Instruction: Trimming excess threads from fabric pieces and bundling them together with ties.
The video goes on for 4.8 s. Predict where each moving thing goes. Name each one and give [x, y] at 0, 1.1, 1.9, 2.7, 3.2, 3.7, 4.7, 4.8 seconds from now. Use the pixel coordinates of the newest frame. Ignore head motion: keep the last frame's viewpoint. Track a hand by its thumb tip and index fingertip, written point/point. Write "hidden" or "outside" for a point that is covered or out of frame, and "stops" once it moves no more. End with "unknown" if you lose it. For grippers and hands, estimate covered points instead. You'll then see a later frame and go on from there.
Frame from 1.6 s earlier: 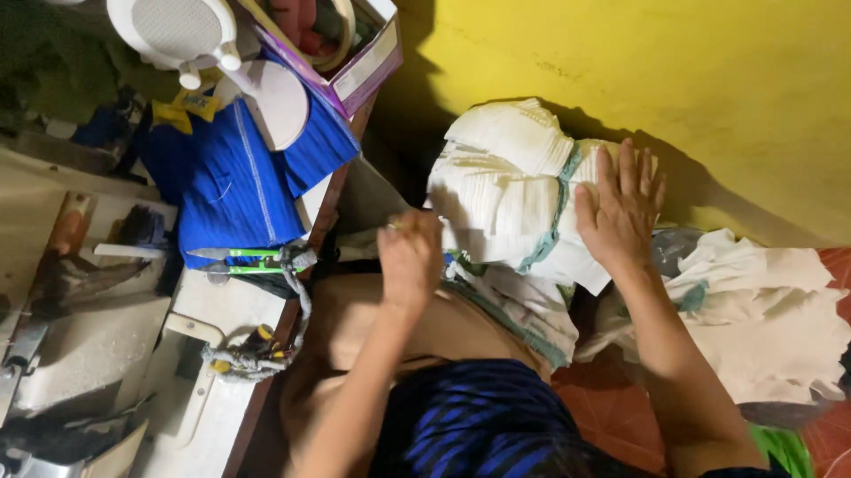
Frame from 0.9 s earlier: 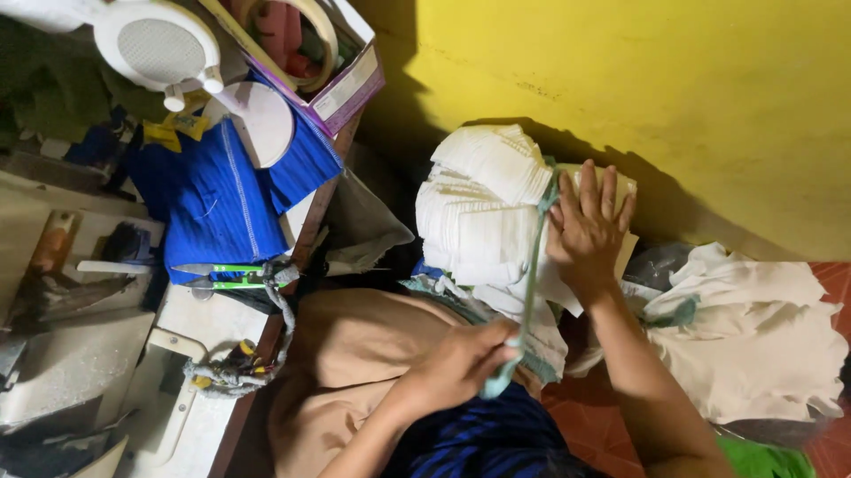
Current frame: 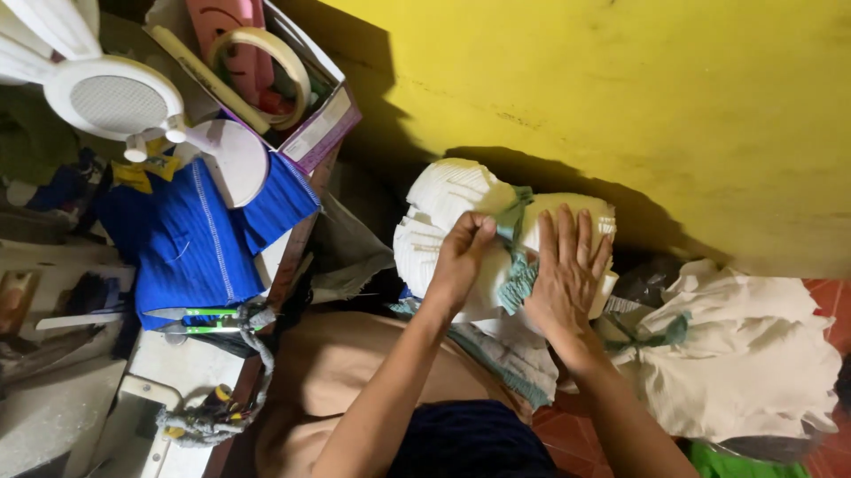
teal fabric tie: [515, 242] [517, 234] [464, 318] [454, 315] stops
stack of white fabric strips: [479, 194] [479, 194] [479, 194] [479, 194] [489, 206] [521, 183] [513, 185] [513, 185]
large stack of white fabric pieces: [485, 266] [485, 266] [485, 266] [485, 266] [485, 266] [493, 273] [504, 263] [504, 260]
left hand: [494, 224]/[498, 230] [510, 259]/[511, 247] [474, 390]/[475, 365] [495, 309]/[520, 289] [501, 303]/[530, 283] [504, 309]/[550, 285] [502, 300]/[544, 274] [499, 307]/[541, 286]
right hand: [538, 255]/[549, 212] [530, 255]/[544, 208] [525, 231]/[544, 192] [580, 231]/[587, 211] [535, 231]/[567, 191] [579, 228]/[599, 192] [587, 260]/[610, 264] [576, 255]/[593, 266]

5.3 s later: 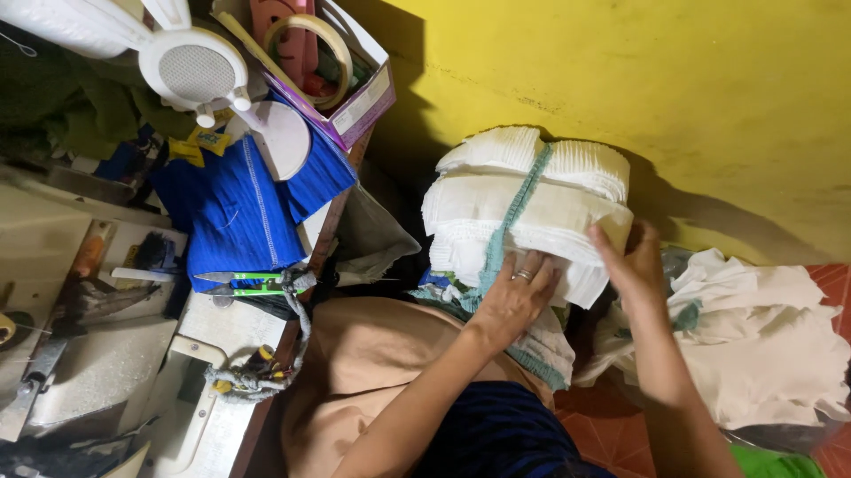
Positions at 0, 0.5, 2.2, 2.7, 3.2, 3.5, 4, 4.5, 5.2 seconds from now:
stack of white fabric strips: [536, 157] [521, 154] hidden [594, 180] [529, 261] [524, 291] [488, 286] [471, 299] [454, 292]
large stack of white fabric pieces: [525, 228] [516, 232] [554, 200] stops
left hand: [534, 300]/[558, 275] [544, 297]/[562, 273] [540, 284]/[581, 241] [488, 279]/[406, 235] [572, 317]/[497, 206] [520, 296]/[495, 253] [489, 263]/[477, 246] [445, 268]/[449, 248] [426, 268]/[446, 250]
right hand: [590, 240]/[634, 232] [573, 179]/[566, 143] unknown

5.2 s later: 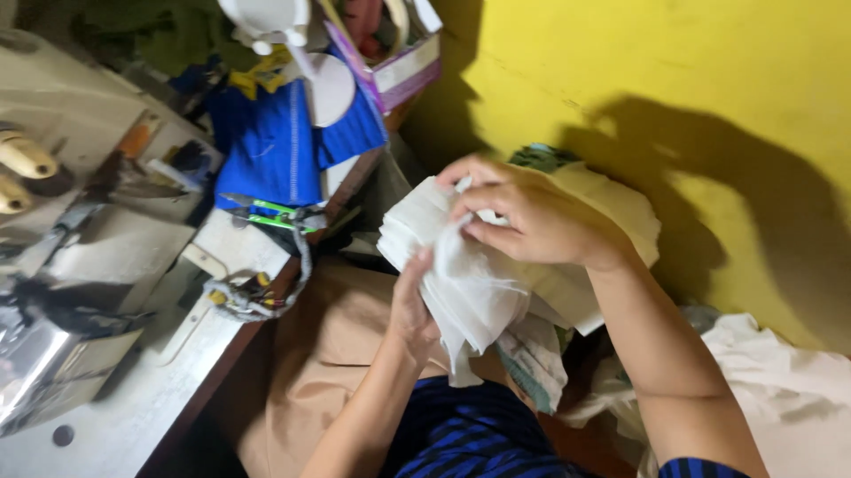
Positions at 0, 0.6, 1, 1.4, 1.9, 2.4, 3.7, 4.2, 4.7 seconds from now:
stack of white fabric strips: [449, 268] [417, 267] [394, 267] [403, 259] [371, 271] [396, 303] hidden hidden [344, 282]
thin white fabric piece: hidden hidden [433, 271] [454, 253] [519, 111] [612, 186] [618, 173] stops
left hand: [428, 238]/[455, 233] [401, 245]/[432, 232] [372, 250]/[411, 224] [394, 250]/[403, 227] [341, 255]/[347, 224] [398, 263]/[349, 288] unknown
right hand: [467, 229]/[461, 222] [435, 251]/[417, 245] [430, 271]/[413, 276] [468, 240]/[452, 244] [562, 69]/[557, 55] [692, 215]/[676, 200] [571, 309]/[573, 302] [545, 330]/[551, 321] [533, 323]/[537, 332]

